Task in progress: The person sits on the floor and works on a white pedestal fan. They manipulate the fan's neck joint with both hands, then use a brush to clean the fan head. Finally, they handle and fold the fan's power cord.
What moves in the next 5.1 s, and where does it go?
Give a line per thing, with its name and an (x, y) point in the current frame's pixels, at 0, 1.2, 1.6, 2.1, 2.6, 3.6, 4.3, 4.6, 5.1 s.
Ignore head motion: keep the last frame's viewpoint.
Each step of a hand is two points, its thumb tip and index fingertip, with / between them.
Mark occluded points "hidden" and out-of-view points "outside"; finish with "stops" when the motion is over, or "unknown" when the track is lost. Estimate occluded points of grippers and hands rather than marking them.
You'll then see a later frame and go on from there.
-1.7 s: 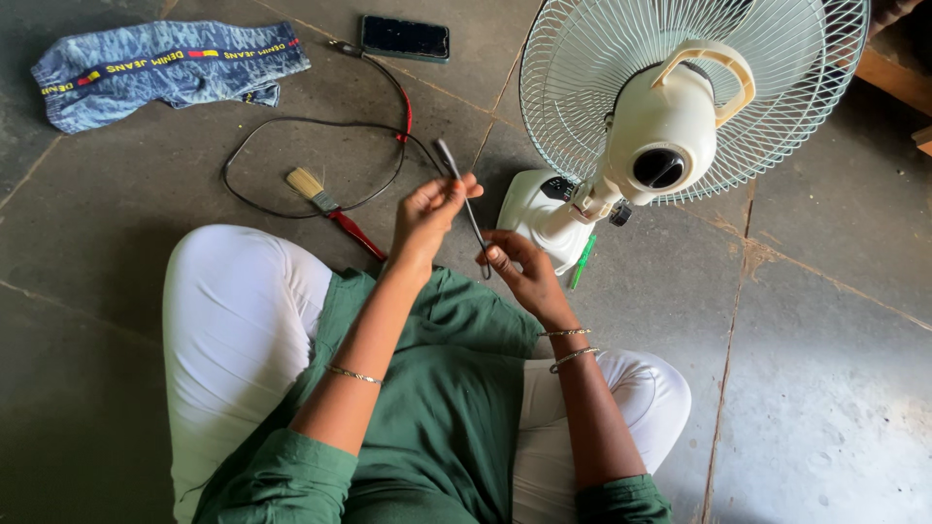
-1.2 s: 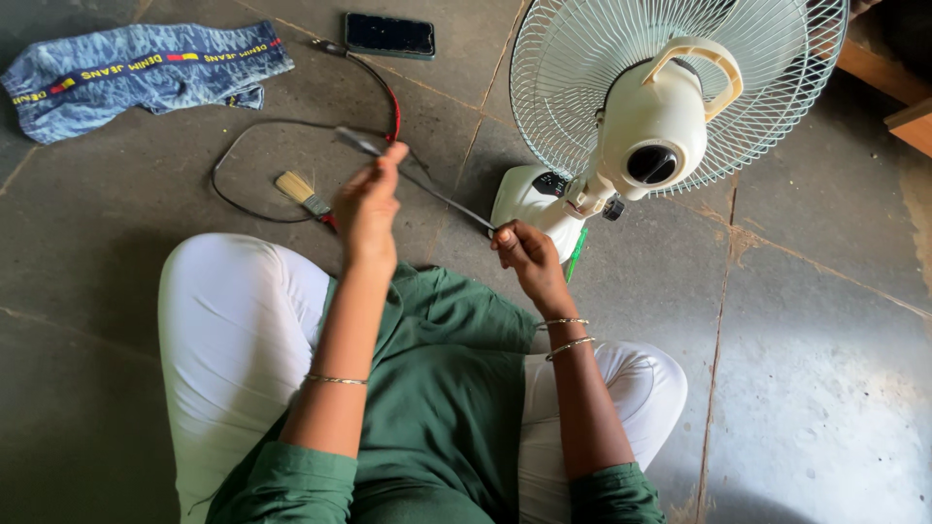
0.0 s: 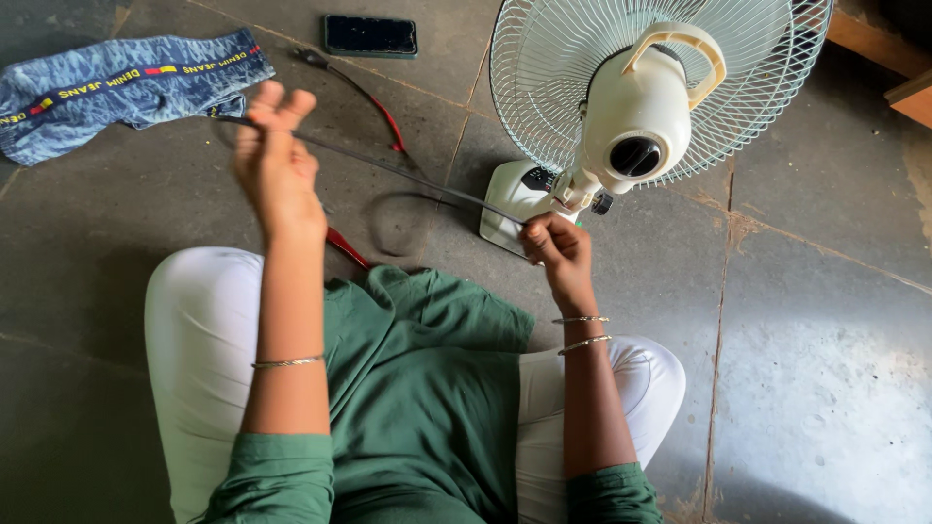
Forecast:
black power cord with red tape: (371, 163) (344, 67) (389, 100) (428, 139) (389, 86) outside outside (386, 32) (399, 50)
left hand: (260, 100)/(274, 83) outside/(272, 16) (343, 80)/(384, 132) (409, 118)/(401, 116) (296, 44)/(290, 92) (368, 68)/(389, 103) (446, 89)/(459, 114) outside/(396, 3) (363, 23)/(385, 9)
right hand: (533, 223)/(527, 235) (542, 149)/(535, 156) (506, 143)/(503, 152) (439, 153)/(455, 155) (510, 141)/(509, 142) (569, 59)/(546, 84) outside (407, 96)/(375, 92) (425, 130)/(414, 139)

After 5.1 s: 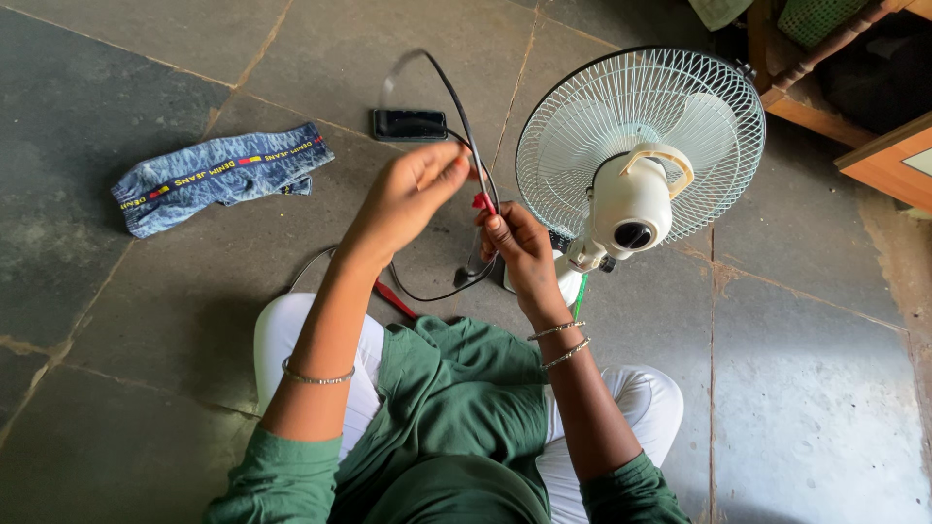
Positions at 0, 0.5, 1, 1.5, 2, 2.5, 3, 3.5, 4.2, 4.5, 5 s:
black power cord with red tape: (478, 167) (521, 192) (506, 205) (477, 171) (469, 192) (461, 199) (482, 199) (472, 206) (464, 212) (469, 226) (427, 192)
left hand: (463, 159)/(471, 143) (452, 228)/(451, 238) (503, 257)/(502, 260) (474, 219)/(483, 234) (478, 227)/(487, 238) (470, 214)/(474, 220) (485, 227)/(493, 239) (484, 223)/(492, 227) (475, 224)/(488, 235) (473, 233)/(485, 252) (388, 179)/(390, 211)
right hand: (492, 218)/(481, 224) (523, 206)/(504, 210) (535, 164)/(511, 160) (522, 84)/(494, 90) (511, 138)/(489, 151) (472, 182)/(458, 202) (525, 121)/(498, 130) (492, 150)/(481, 143) (484, 170)/(471, 184) (487, 155)/(481, 163) (464, 224)/(454, 230)

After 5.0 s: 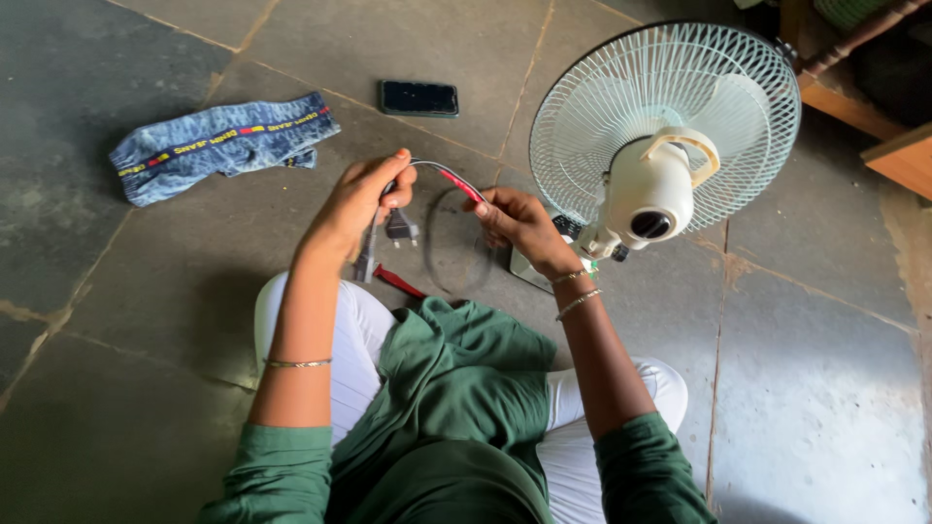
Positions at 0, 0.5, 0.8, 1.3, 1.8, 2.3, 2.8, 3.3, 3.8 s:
black power cord with red tape: (444, 172) (377, 156) (401, 152) (414, 108) (419, 120) (345, 137) (357, 187) (380, 201) (383, 216)
left hand: (404, 157)/(405, 191) (234, 173)/(251, 200) (291, 190)/(311, 196) (390, 117)/(398, 133) outside/(383, 24) (172, 47)/(217, 61) (297, 159)/(280, 130) (375, 212)/(359, 203) (360, 233)/(355, 206)
right hand: (481, 207)/(468, 213) (501, 186)/(496, 193) (482, 137)/(471, 148) (455, 103)/(441, 118) (390, 141)/(373, 125) (388, 181)/(399, 192) (387, 196)/(402, 203) (400, 207)/(402, 206) (412, 218)/(403, 203)

